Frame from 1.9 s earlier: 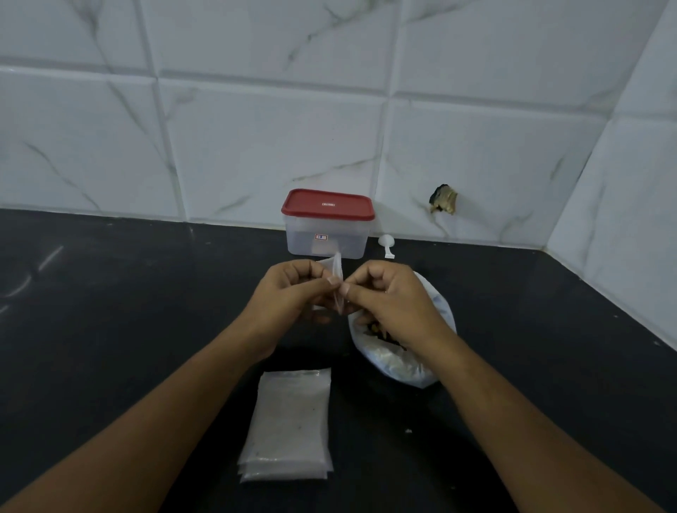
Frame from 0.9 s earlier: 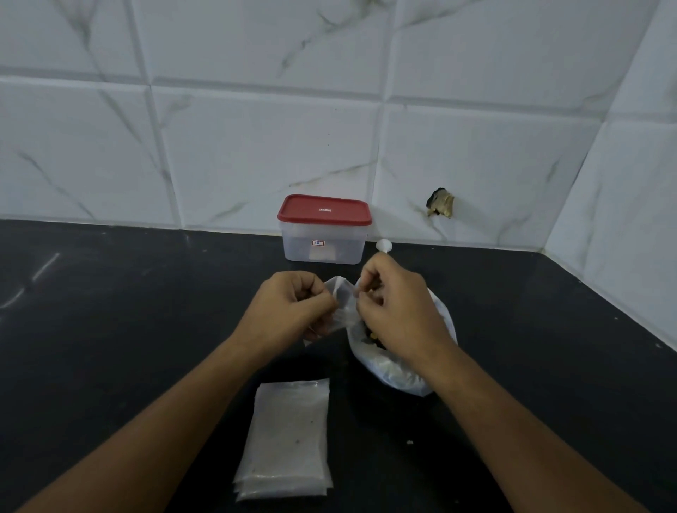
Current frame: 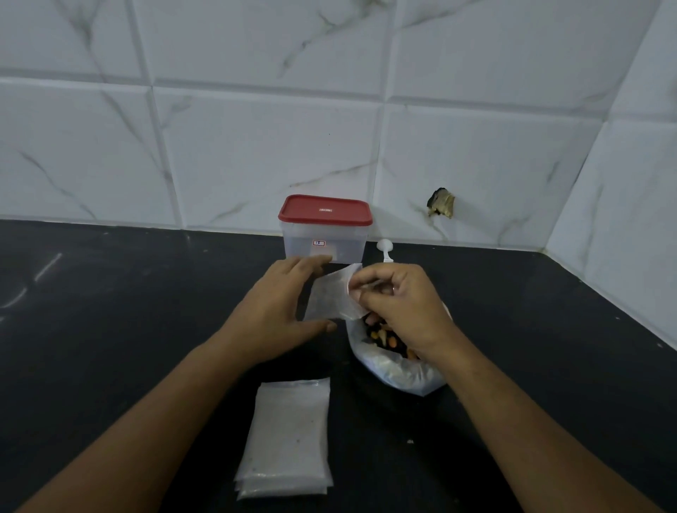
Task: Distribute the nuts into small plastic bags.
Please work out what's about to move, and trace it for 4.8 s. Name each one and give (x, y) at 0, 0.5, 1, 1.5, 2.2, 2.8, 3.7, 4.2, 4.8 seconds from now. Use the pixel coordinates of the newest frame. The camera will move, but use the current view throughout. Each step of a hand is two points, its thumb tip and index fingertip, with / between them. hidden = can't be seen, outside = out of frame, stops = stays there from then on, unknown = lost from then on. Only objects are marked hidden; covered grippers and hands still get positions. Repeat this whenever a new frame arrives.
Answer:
small clear plastic bag: (334, 295) (329, 305) (330, 300) (327, 306) (327, 296) (327, 297) (329, 297) (333, 306) (341, 310)
white plastic measuring spoon: (385, 250) (385, 250) (385, 250) (385, 250) (385, 250) (380, 246) (402, 219) (414, 284) (422, 287)
left hand: (337, 324)/(331, 249) (334, 328)/(343, 274) (324, 323)/(333, 265) (351, 333)/(351, 278) (351, 310)/(344, 280) (353, 309)/(343, 277) (354, 311)/(345, 277) (357, 322)/(350, 287) (365, 326)/(358, 291)
right hand: (355, 291)/(346, 286) (356, 310)/(343, 320) (350, 302)/(338, 298) (336, 300)/(335, 302) (394, 243)/(391, 247) (388, 255)/(390, 255) (417, 195)/(421, 207) (410, 281)/(421, 286) (421, 275)/(420, 256)

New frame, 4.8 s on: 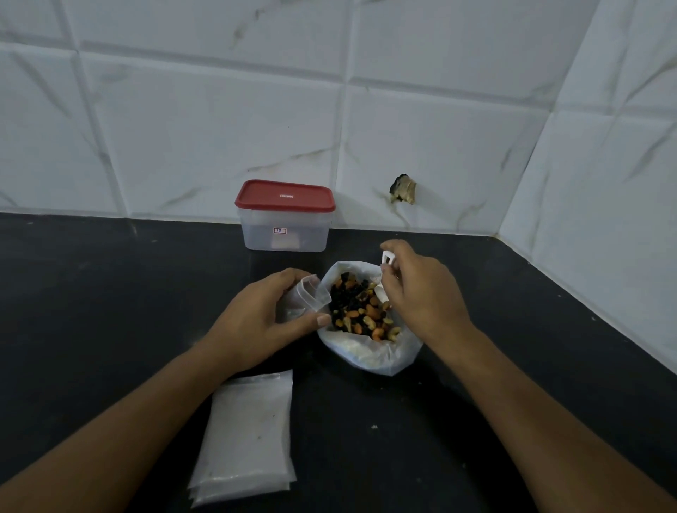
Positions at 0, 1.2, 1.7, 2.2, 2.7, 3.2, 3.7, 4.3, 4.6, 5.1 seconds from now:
white plastic measuring spoon: (385, 273) (359, 278) (348, 280) (356, 279) (351, 280) (351, 279) (358, 278) (378, 278) (366, 282) (362, 275)
left hand: (327, 314)/(320, 279) (319, 318)/(318, 288) (314, 315)/(316, 288) stops
right hand: (383, 261)/(383, 241) (363, 286)/(355, 274) (357, 291)/(344, 276) (363, 267)/(354, 273) (358, 277)/(347, 277) (358, 276)/(347, 274) (369, 267)/(357, 270) (379, 273)/(373, 274) (363, 282)/(359, 273) (369, 278)/(360, 271)

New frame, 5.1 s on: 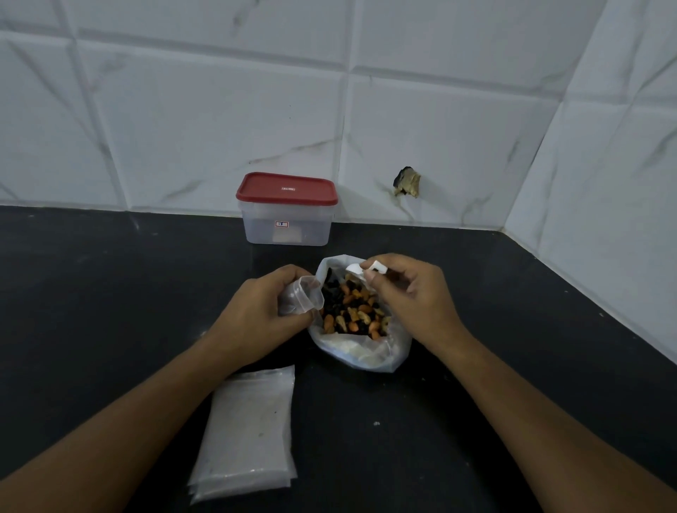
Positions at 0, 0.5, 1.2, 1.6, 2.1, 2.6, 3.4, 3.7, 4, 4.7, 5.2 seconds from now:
white plastic measuring spoon: (365, 270) (360, 277) (361, 277) (368, 277) (372, 271) (368, 277) (376, 281) (366, 281) (364, 285) (344, 264) (318, 280)
left hand: (314, 312)/(317, 283) (315, 312)/(318, 283) (315, 313)/(319, 284) (315, 313)/(319, 284) (313, 314)/(319, 284) (314, 312)/(318, 283) (313, 313)/(318, 283) (313, 311)/(318, 283) (319, 310)/(318, 281) (330, 306)/(315, 279) (328, 305)/(313, 284)
right hand: (372, 273)/(363, 265) (367, 286)/(359, 273) (369, 275)/(358, 273) (384, 265)/(379, 261) (389, 262)/(384, 256) (380, 267)/(376, 265) (387, 265)/(380, 261) (376, 263)/(373, 261) (378, 266)/(374, 273) (369, 251)/(364, 258) (333, 278)/(333, 272)

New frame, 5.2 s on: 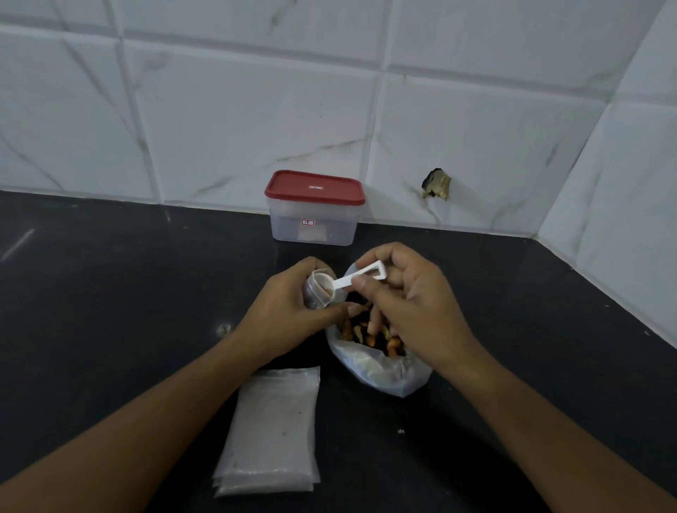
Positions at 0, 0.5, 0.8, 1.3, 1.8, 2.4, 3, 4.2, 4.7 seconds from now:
white plastic measuring spoon: (346, 280) (339, 277) (362, 265) (406, 262) (406, 284) (390, 288) (391, 292) (392, 252) (381, 288)
left hand: (354, 306)/(340, 284) (345, 301)/(336, 278) (348, 298)/(339, 275) (348, 301)/(338, 284) (341, 304)/(339, 285) (342, 304)/(339, 284) (343, 305)/(339, 282) (340, 303)/(337, 283) (334, 300)/(333, 279)
right hand: (362, 279)/(362, 273) (367, 286)/(352, 281) (385, 266)/(378, 264) (425, 257)/(420, 256) (417, 274)/(413, 275) (402, 276)/(398, 274) (408, 279)/(401, 277) (413, 254)/(407, 250) (402, 288)/(394, 286)

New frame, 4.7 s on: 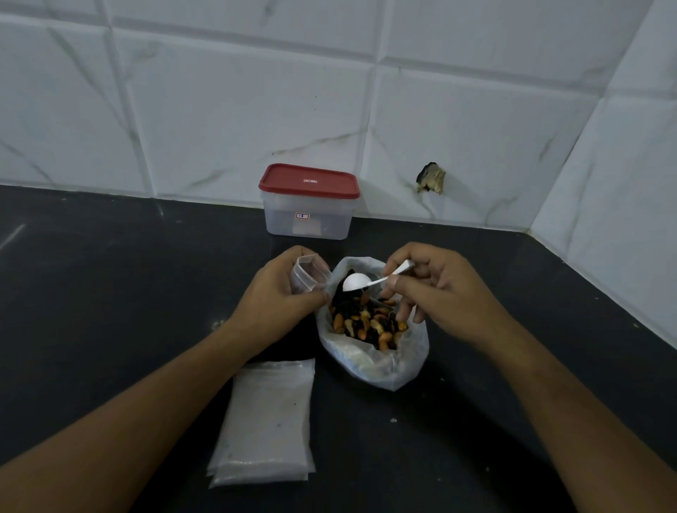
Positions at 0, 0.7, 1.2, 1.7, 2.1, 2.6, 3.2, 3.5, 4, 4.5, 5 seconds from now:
white plastic measuring spoon: (374, 280) (376, 284) (382, 280) (385, 272) (382, 281) (382, 277) (362, 290) (368, 290) (376, 289) (384, 278) (363, 262)
left hand: (327, 293)/(326, 272) (326, 293)/(326, 272) (323, 293)/(326, 272) (323, 295)/(326, 272) (325, 295)/(327, 273) (324, 294)/(326, 272) (324, 295)/(327, 273) (329, 295)/(327, 273) (325, 296)/(328, 274) (333, 293)/(330, 273) (346, 295)/(332, 272)
right hand: (396, 280)/(387, 278) (391, 282)/(377, 284) (398, 276)/(383, 281) (405, 275)/(391, 276) (401, 278)/(386, 281) (401, 274)/(385, 276) (371, 296)/(358, 291) (382, 287)/(369, 290) (396, 270)/(383, 279) (406, 264)/(394, 269) (392, 257)/(378, 256)

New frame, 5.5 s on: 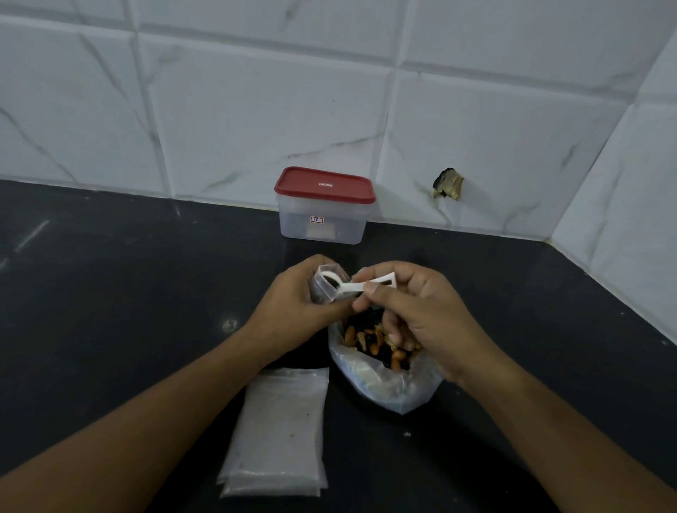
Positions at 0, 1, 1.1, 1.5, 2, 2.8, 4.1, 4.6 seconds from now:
white plastic measuring spoon: (352, 286) (424, 272) (425, 278) (408, 289) (400, 296) (406, 296) (392, 294) (378, 267)
left hand: (360, 299)/(347, 284) (350, 302)/(346, 282) (350, 302)/(346, 283) (350, 302)/(346, 283) (349, 301)/(346, 282) (344, 304)/(346, 283) (348, 303)/(347, 284) (354, 304)/(347, 279)
right hand: (371, 288)/(359, 281) (437, 260)/(428, 266) (437, 267)/(429, 273) (415, 281)/(410, 288) (407, 289)/(401, 295) (413, 282)/(409, 291) (413, 280)/(400, 287) (401, 262)/(386, 264)

